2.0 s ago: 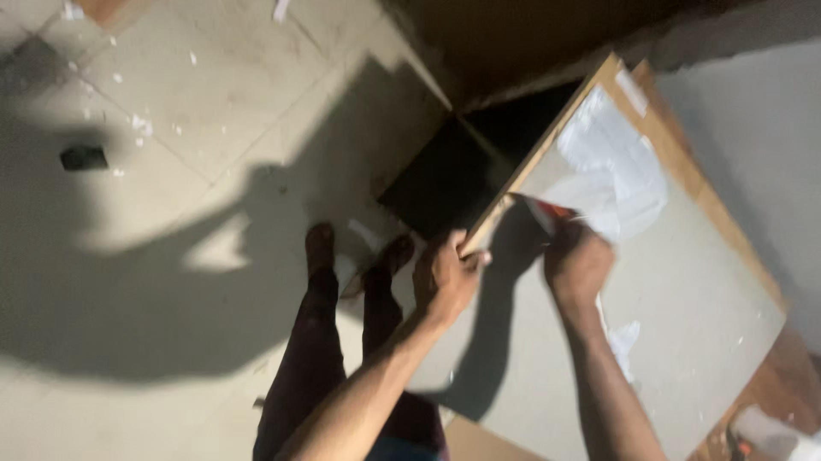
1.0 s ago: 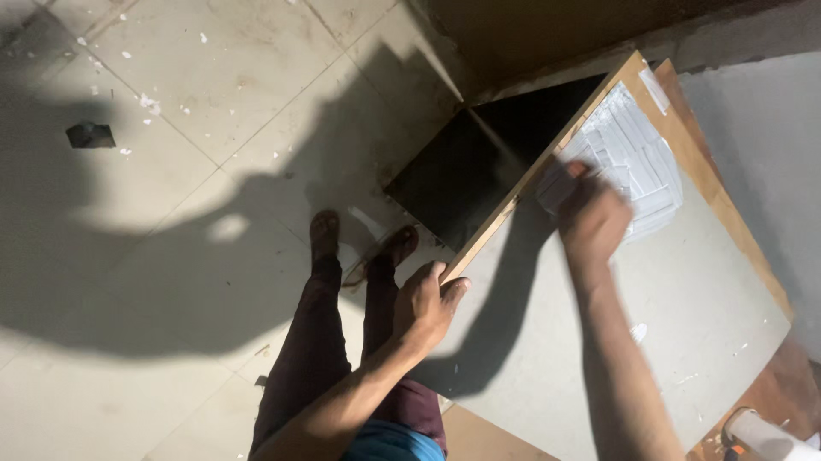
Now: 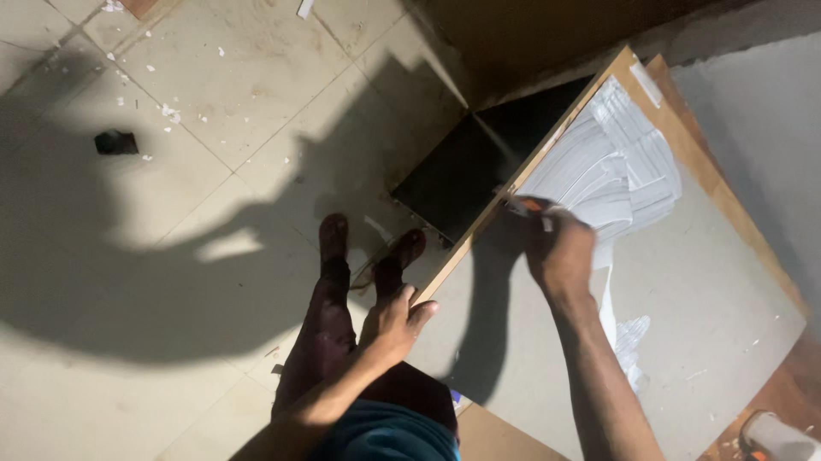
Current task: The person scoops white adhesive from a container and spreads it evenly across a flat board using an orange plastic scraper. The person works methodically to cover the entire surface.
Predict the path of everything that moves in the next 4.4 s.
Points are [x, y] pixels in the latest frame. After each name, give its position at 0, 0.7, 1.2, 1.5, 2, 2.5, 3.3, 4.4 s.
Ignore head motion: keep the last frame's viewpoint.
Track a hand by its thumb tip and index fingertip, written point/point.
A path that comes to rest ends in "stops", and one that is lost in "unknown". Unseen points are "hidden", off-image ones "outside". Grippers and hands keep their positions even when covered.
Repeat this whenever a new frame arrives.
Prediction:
orange plastic scraper: [529, 206] [571, 199] [526, 253] [486, 280] [448, 303] [669, 291] [429, 308] [473, 277]
left hand: [437, 304]/[418, 288] [437, 306]/[419, 299] [420, 330]/[399, 312] [424, 325]/[406, 321] [425, 325]/[406, 317] [405, 341]/[390, 330] [412, 319]/[392, 328] [402, 330]/[388, 322]
right hand: [535, 227]/[532, 216] [572, 223]/[571, 206] [521, 273]/[515, 259] [519, 277]/[506, 259] [476, 314]/[469, 293] [652, 301]/[649, 300] [464, 314]/[456, 299] [467, 297]/[462, 286]

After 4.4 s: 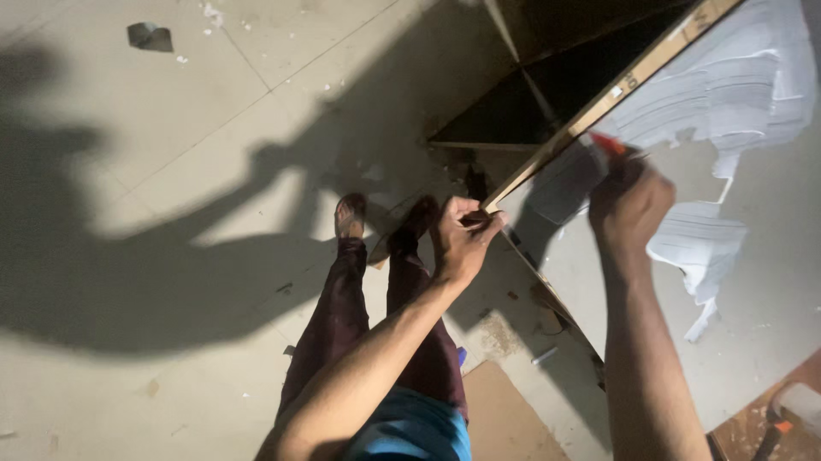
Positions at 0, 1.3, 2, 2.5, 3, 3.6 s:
orange plastic scraper: [608, 146] [558, 193] [516, 208] [523, 221] [545, 268] [628, 230]
left hand: [501, 213]/[482, 206] [500, 212]/[484, 207] [463, 223]/[478, 204] [452, 209]/[456, 203] [496, 191]/[489, 185] [489, 176]/[483, 173]
right hand: [596, 168]/[588, 159] [580, 208]/[573, 194] [527, 231]/[521, 215] [556, 228]/[538, 209] [562, 278]/[544, 265] [635, 240]/[617, 231]

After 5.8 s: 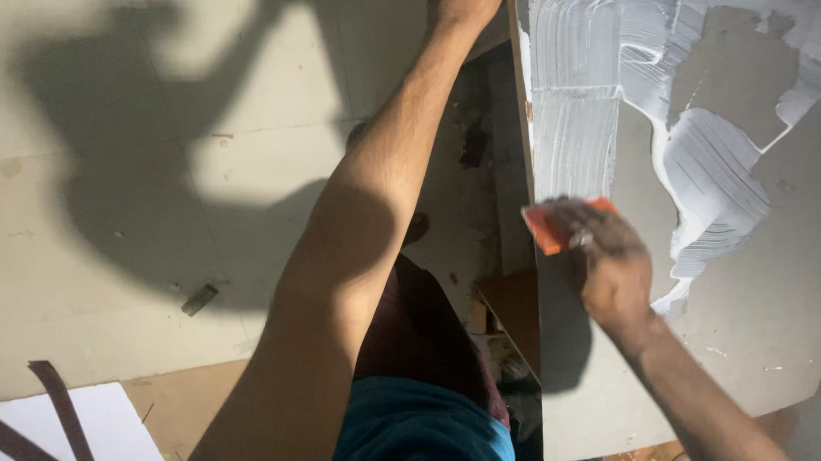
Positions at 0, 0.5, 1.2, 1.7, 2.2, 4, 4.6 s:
orange plastic scraper: [559, 224] [558, 289] [594, 293] [627, 331] [556, 306] [553, 368] [785, 373]
right hand: [586, 229]/[560, 217] [566, 307]/[571, 272] [597, 313]/[590, 287] [605, 358]/[599, 350] [555, 328]/[548, 317] [547, 381]/[549, 353] [784, 394]/[791, 366]

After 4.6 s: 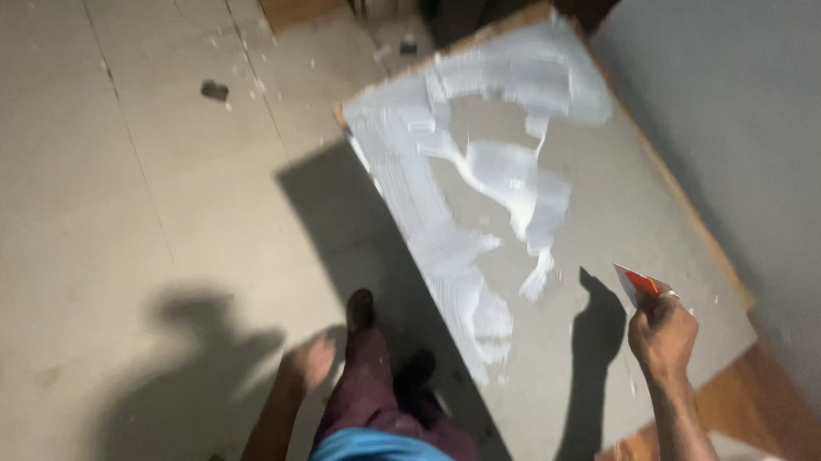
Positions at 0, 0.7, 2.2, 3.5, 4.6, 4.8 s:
orange plastic scraper: [638, 284] [463, 135] [621, 164] [614, 102] [647, 165] [674, 217]
left hand: [316, 327]/[326, 326] [472, 85]/[469, 80] [473, 100]/[475, 106] [478, 78]/[477, 84] [482, 120]/[459, 105] [480, 119]/[463, 106]
right hand: [646, 300]/[639, 277] [478, 129]/[475, 131] [640, 158]/[624, 146] [632, 95]/[633, 90] [679, 182]/[672, 163] [687, 219]/[678, 201]

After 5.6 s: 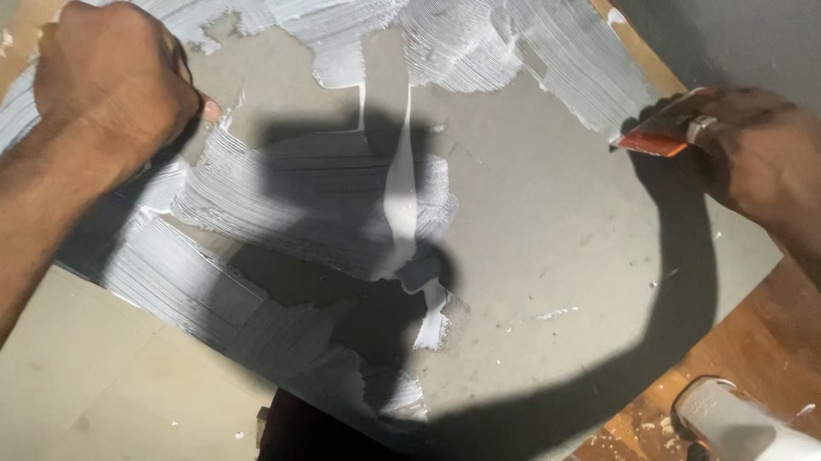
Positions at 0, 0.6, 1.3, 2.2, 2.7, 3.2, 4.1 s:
orange plastic scraper: [658, 131] [658, 97] [387, 92] [679, 141] [609, 134] [659, 146] [480, 98]
left hand: [201, 81]/[165, 75] [193, 79]/[156, 74] [201, 92]/[163, 70] [211, 101]/[163, 80] [198, 90]/[154, 80] [201, 97]/[167, 83] [165, 52]/[155, 36]
right hand: [662, 129]/[656, 116] [701, 127]/[683, 107] [399, 117]/[399, 108] [690, 133]/[678, 109] [645, 133]/[635, 110] [689, 127]/[692, 100] [522, 101]/[531, 94]

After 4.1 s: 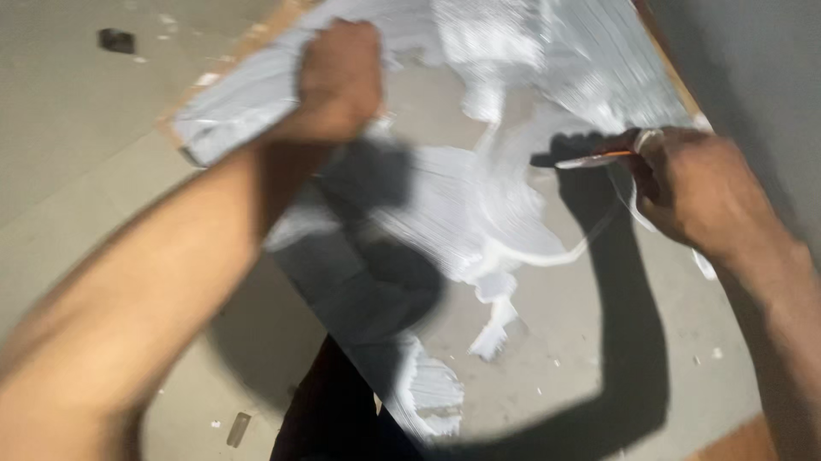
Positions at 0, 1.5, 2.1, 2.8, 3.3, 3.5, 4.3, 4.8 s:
orange plastic scraper: [595, 159] [581, 61] [435, 87] [441, 38] [354, 77] [289, 136] [348, 97] [310, 270]
left hand: [361, 68]/[358, 55] [391, 75]/[397, 71] outside [171, 103]/[213, 101] [170, 104]/[216, 101] [152, 100]/[212, 97] [237, 223]/[274, 212] [345, 376]/[363, 369]
right hand: [631, 169]/[639, 165] [557, 73]/[573, 82] [450, 106]/[460, 106] [443, 59]/[449, 75] [372, 88]/[370, 83] [316, 138]/[290, 124] [367, 105]/[370, 113] [328, 265]/[311, 257]

